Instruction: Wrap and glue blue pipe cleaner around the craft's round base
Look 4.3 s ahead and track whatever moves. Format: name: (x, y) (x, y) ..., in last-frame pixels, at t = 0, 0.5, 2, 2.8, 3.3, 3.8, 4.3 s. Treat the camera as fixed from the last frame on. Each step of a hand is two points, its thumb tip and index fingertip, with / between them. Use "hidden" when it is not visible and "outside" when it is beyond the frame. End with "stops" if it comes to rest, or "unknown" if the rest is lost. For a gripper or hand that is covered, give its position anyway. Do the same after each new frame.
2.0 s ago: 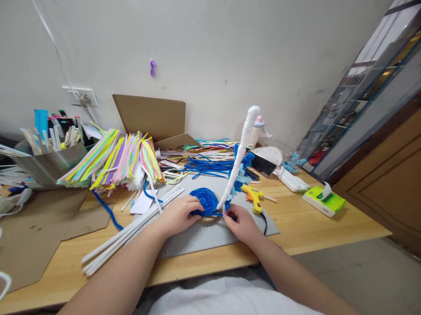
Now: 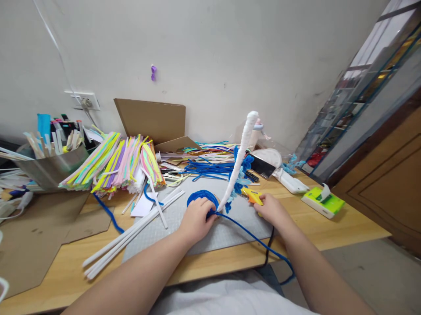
yellow hot glue gun: (253, 197) (294, 193) (238, 223) (241, 225) (249, 220) (261, 201) (263, 204)
long blue pipe cleaner: (258, 240) (249, 248) (249, 254) (246, 250) (244, 249) (246, 251) (225, 224)
left hand: (215, 216)/(215, 212) (210, 218)/(213, 216) (207, 219)/(208, 216) stops
right hand: (254, 203)/(259, 199) (293, 191)/(288, 201) (233, 231)/(230, 226) (236, 229)/(241, 233) (244, 223)/(247, 226) (266, 197)/(270, 212) (224, 226)/(228, 232)

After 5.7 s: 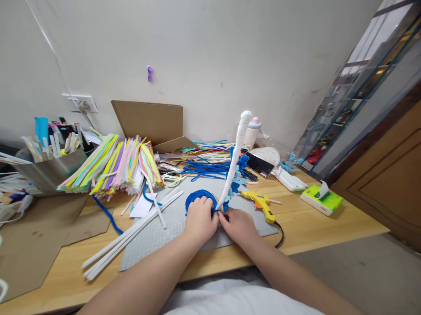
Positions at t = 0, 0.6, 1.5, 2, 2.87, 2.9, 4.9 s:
long blue pipe cleaner: (222, 213) (226, 218) (221, 215) (224, 217) (219, 214) (219, 214) (263, 1)
right hand: (220, 211)/(224, 219) (222, 216)/(223, 221) (224, 215)/(223, 225) (223, 218)/(223, 225) (221, 220)/(218, 226) (221, 220)/(218, 226) outside/(222, 24)

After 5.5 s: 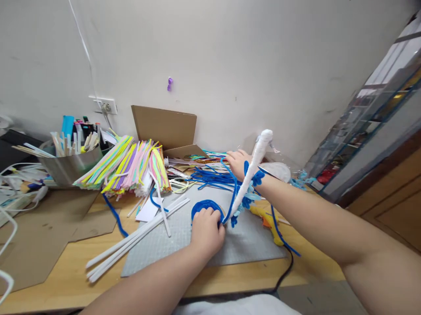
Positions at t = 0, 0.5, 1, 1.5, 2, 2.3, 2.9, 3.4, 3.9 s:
craft with round blue base, white stem and flowers: (238, 199) (238, 201) (237, 200) (220, 201) (216, 199) (213, 199) (215, 199) (218, 200) (221, 202)
long blue pipe cleaner: (295, 141) (298, 208) (307, 214) (307, 214) (307, 214) (307, 214) (307, 214) (294, 209) (289, 207)
left hand: (220, 225)/(220, 224) (217, 221)/(219, 224) (195, 209)/(198, 203) (204, 233)/(207, 207) unknown

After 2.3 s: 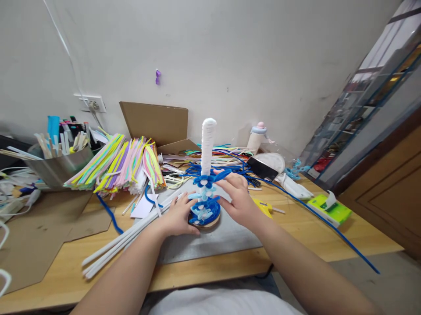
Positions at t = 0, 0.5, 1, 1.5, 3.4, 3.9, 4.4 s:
craft with round blue base, white stem and flowers: (205, 192) (207, 193) (211, 194) (214, 196) (192, 211) (189, 214) (187, 215)
long blue pipe cleaner: (298, 201) (298, 201) (284, 197) (281, 195) (292, 192) stops
left hand: (198, 234)/(201, 200) (180, 205)/(189, 189) (188, 205)/(190, 204) (192, 207)/(195, 203) unknown
right hand: (217, 196)/(211, 184) (216, 193)/(211, 194) (219, 196)/(215, 200) (211, 209)/(204, 201) (207, 214)/(201, 198) (205, 214)/(202, 196) (203, 210)/(198, 197)

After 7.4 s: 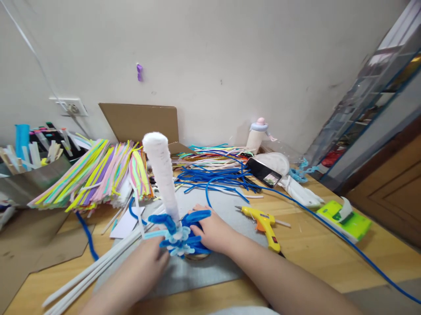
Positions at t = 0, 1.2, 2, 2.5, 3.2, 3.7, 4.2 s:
craft with round blue base, white stem and flowers: (177, 229) (174, 206) (163, 212) (159, 216) (163, 210) (179, 204) (219, 198)
yellow hot glue gun: (264, 221) (296, 251) (220, 216) (216, 217) (222, 222) (251, 254) (252, 257)
right hand: (191, 227)/(186, 216) (287, 266)/(275, 259) (218, 226)/(218, 235) (217, 227)/(215, 236) (220, 233)/(219, 239) (247, 264)/(257, 285) (247, 266)/(254, 284)

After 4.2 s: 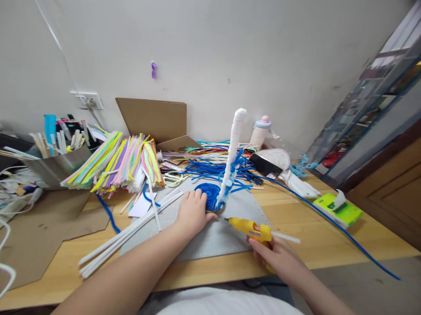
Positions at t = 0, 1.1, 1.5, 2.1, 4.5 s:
yellow hot glue gun: (254, 231) (241, 230) (242, 229) (254, 206) (251, 194)
left hand: (217, 217)/(205, 202) (210, 208)/(212, 207) stops
right hand: (250, 238)/(255, 254) (237, 236)/(236, 241) (237, 236)/(237, 243) (243, 212)/(242, 209) (241, 195)/(243, 204)

